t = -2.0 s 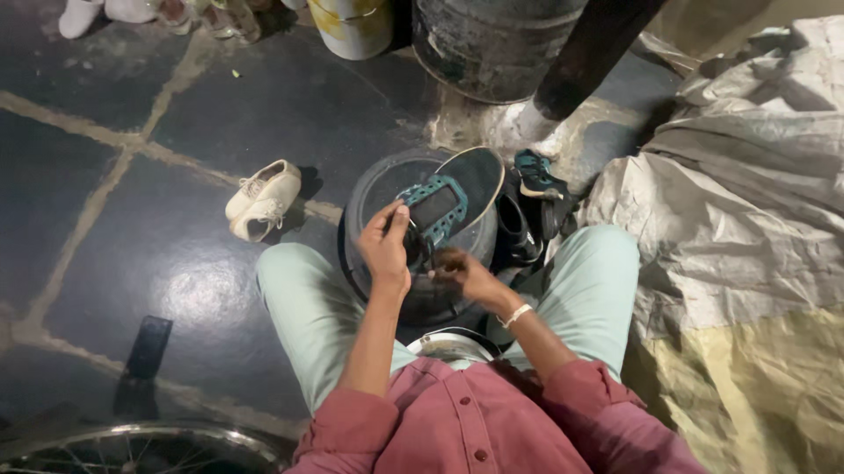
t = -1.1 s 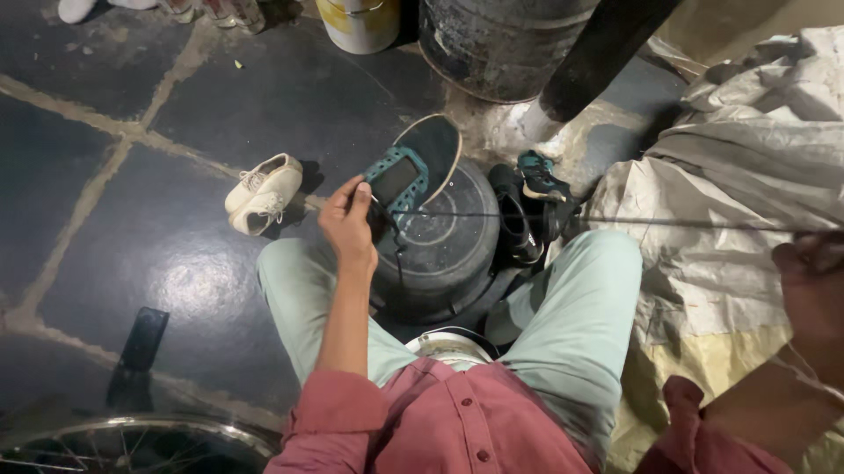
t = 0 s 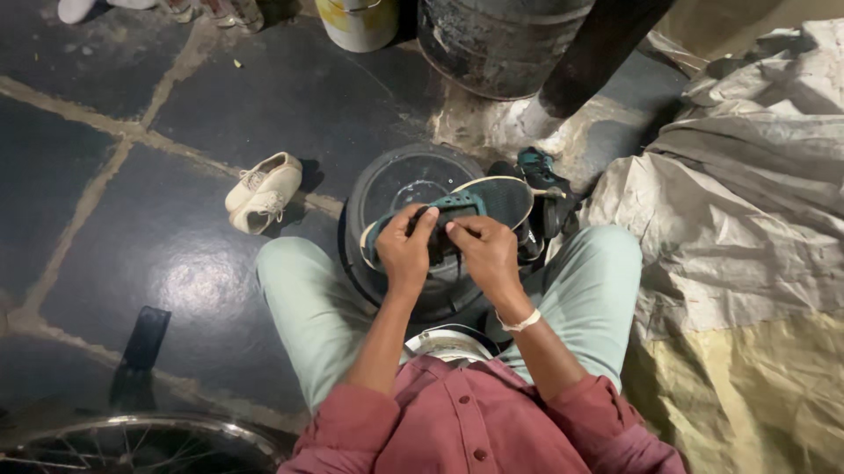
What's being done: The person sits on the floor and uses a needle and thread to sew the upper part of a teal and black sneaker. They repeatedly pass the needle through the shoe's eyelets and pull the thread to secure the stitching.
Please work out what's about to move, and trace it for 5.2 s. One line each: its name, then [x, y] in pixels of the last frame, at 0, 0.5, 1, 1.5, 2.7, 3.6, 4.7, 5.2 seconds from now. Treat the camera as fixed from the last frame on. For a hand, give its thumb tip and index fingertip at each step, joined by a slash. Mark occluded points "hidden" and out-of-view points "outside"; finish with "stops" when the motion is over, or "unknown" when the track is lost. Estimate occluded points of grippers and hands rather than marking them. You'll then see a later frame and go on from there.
teal and black sneaker: [451, 216] [452, 213] [450, 216] [444, 212] [451, 228] [404, 170] [432, 198] [450, 205]
black shoelace: [455, 253] [450, 242] [449, 241] [449, 240] [450, 269] [439, 235] [536, 221] [445, 221]
left hand: [432, 212]/[429, 209] [446, 220]/[437, 209] [446, 221]/[436, 211] [446, 221]/[437, 212] [438, 219]/[429, 212] [374, 167]/[366, 162] [399, 201]/[393, 194] [429, 214]/[422, 203]
right hand: [451, 226]/[454, 225] [458, 221]/[461, 218] [457, 225]/[459, 222] [457, 226]/[457, 221] [506, 211]/[505, 204] [479, 267]/[482, 262] [687, 174]/[711, 153] [449, 233]/[449, 218]

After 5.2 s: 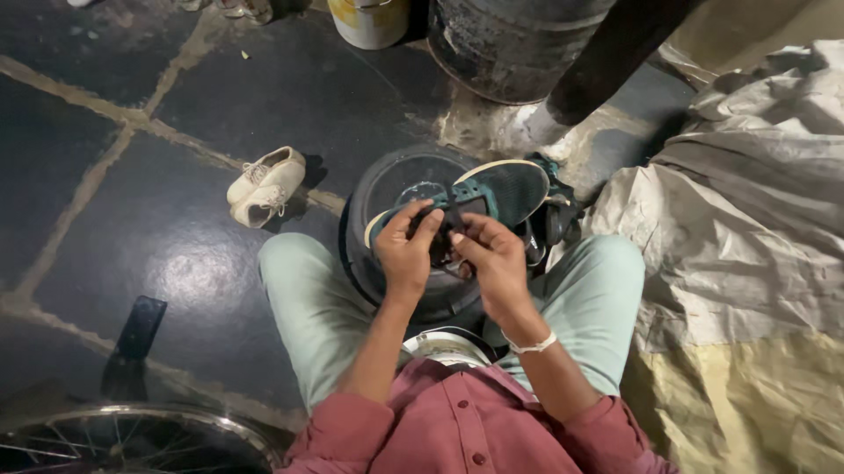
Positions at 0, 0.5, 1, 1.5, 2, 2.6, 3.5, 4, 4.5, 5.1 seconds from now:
teal and black sneaker: [459, 205] [455, 214] [458, 218] [458, 224] [457, 226] [455, 225] [459, 229] [461, 230] [451, 237] [449, 250]
black shoelace: [454, 221] [458, 216] [454, 243] [459, 242] [461, 244] [461, 242] [464, 243] [464, 245] [455, 241] [457, 234]
left hand: [438, 214]/[431, 203] [445, 223]/[438, 211] [444, 223]/[440, 213] [452, 234]/[446, 223] [456, 239]/[449, 224] [456, 236]/[449, 224] [459, 241]/[453, 230] [458, 240]/[453, 230] [453, 247]/[448, 234] [438, 239]/[434, 230]
right hand: [458, 234]/[458, 218] [469, 224]/[464, 225] [466, 233]/[461, 231] [467, 238]/[467, 232] [467, 239]/[464, 239] [467, 239]/[466, 236] [470, 235]/[469, 232] [471, 236]/[489, 228] [463, 235]/[464, 229] [578, 165]/[576, 164]

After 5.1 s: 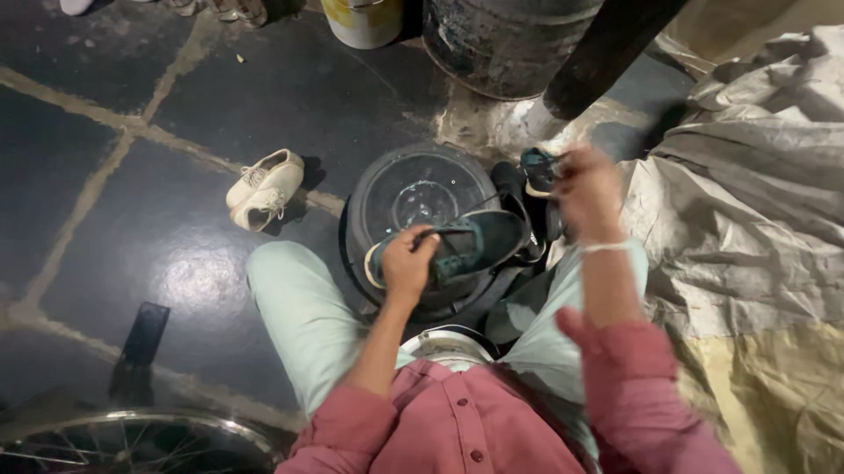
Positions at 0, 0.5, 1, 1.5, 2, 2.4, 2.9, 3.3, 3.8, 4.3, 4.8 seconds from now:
teal and black sneaker: [447, 248] [449, 240] [443, 246] [443, 253] [442, 246] [442, 235] [441, 240] [438, 253] [439, 251] [438, 263] [441, 264]
black shoelace: [455, 230] [506, 222] [441, 231] [438, 236] [440, 226] [435, 263] [435, 259] [442, 232] [429, 272] [435, 252] [453, 231]
left hand: [436, 236]/[431, 227] [423, 230]/[423, 222] [422, 230]/[426, 227] [425, 226]/[430, 232] [417, 232]/[417, 230] [414, 233]/[408, 228] [415, 234]/[410, 232] [422, 242]/[415, 238] [412, 246]/[402, 240] [420, 253]/[416, 247] [427, 259]/[426, 246]
right hand: [576, 157]/[574, 157] [649, 175]/[639, 168] [463, 224]/[462, 205] [454, 222]/[456, 216] [466, 207]/[464, 216] [459, 262]/[457, 265] [460, 259]/[456, 262] [467, 217]/[458, 224] [451, 290]/[442, 293] [458, 241]/[449, 243] [468, 213]/[464, 206]

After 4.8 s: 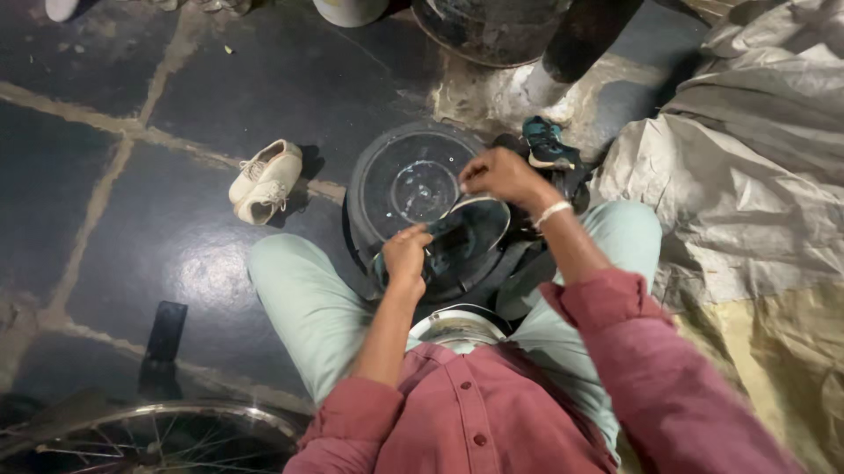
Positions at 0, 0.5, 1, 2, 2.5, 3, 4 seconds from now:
black shoelace: [451, 208] [441, 213] [443, 208] [445, 223] [440, 225] [434, 223] [426, 245]
left hand: [429, 238]/[427, 225] [431, 227]/[430, 226] [431, 226]/[434, 225] [438, 241]/[438, 224] [443, 236]/[441, 225] [433, 233]/[435, 229] [413, 228]/[408, 217]
right hand: [465, 189]/[461, 181] [452, 191]/[459, 187] [448, 176]/[455, 188] [452, 238]/[437, 220] [443, 214]/[444, 218] [436, 213]/[456, 222] [448, 255]/[444, 241]

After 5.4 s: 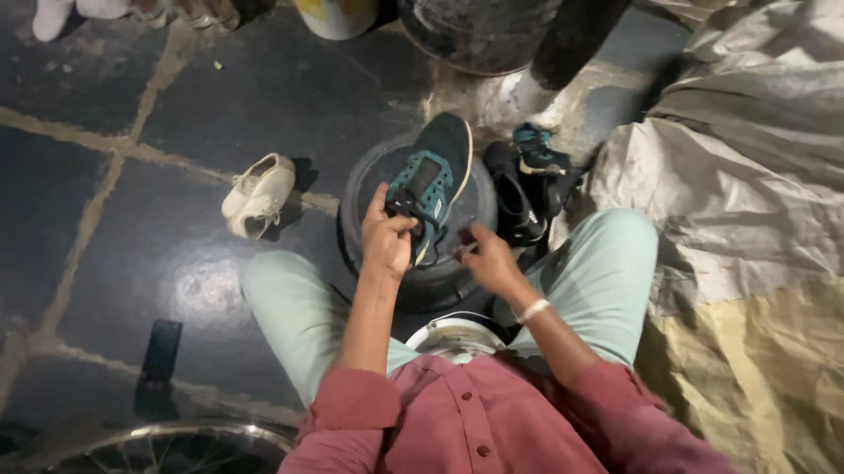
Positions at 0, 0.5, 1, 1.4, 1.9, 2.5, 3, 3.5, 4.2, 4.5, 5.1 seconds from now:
teal and black sneaker: [425, 184] [428, 206] [428, 218] [425, 227] [423, 226] [423, 226] [423, 226] [423, 226] [423, 226] [423, 226] [423, 237]
black shoelace: [433, 250] [440, 257] [462, 240] [466, 252] [475, 242] [464, 229] [477, 223] [434, 220] [435, 236] [430, 242] [378, 199]
left hand: [412, 224]/[388, 183] [413, 233]/[399, 191] [410, 235]/[403, 203] [413, 237]/[407, 205] [453, 233]/[454, 214] [407, 220]/[408, 216] [468, 227]/[477, 215] [388, 219]/[388, 215] [426, 229]/[429, 232] [429, 235]/[430, 231] [275, 103]/[270, 101]
right hand: [462, 252]/[463, 235] [500, 231]/[492, 237] [499, 251]/[501, 260] [497, 261]/[501, 271] [487, 250]/[488, 261] [514, 231]/[512, 248] [479, 224]/[482, 237] [478, 222]/[480, 229] [444, 230]/[440, 229] [431, 234]/[431, 238] [434, 254]/[443, 258]

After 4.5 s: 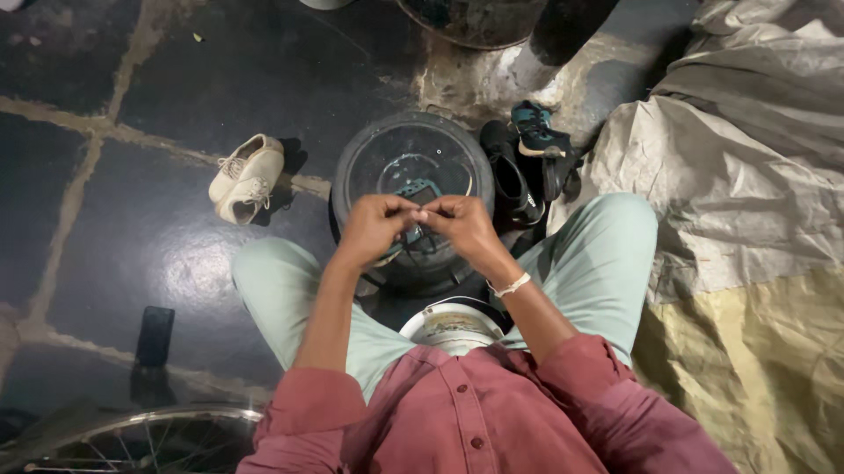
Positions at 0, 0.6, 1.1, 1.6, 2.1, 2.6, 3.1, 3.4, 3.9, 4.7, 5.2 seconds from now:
teal and black sneaker: [415, 209] [415, 217] [421, 212] [420, 209] [422, 214] [419, 216] [419, 218] [415, 218] [416, 214] [417, 204] [411, 190]
black shoelace: [419, 224] [360, 181] [421, 194] [404, 178] [403, 178] [405, 177] [398, 190] [377, 198] [384, 195] hidden hidden
left hand: [418, 216]/[419, 213] [242, 79]/[235, 77] [426, 190]/[421, 187] [402, 205]/[408, 200] [409, 206]/[410, 205] [413, 205]/[409, 198] [412, 221]/[411, 223] [410, 223]/[412, 225] [405, 227]/[407, 221] [406, 211]/[409, 208] [400, 211]/[404, 207]
right hand: [421, 216]/[421, 219] [426, 234]/[437, 238] [433, 221]/[434, 233] [424, 230]/[430, 237] [421, 229]/[428, 239] [420, 233]/[426, 240] [427, 216]/[422, 235] [425, 222]/[420, 231] [419, 223]/[416, 231] [420, 216]/[420, 213] [417, 207]/[418, 206]

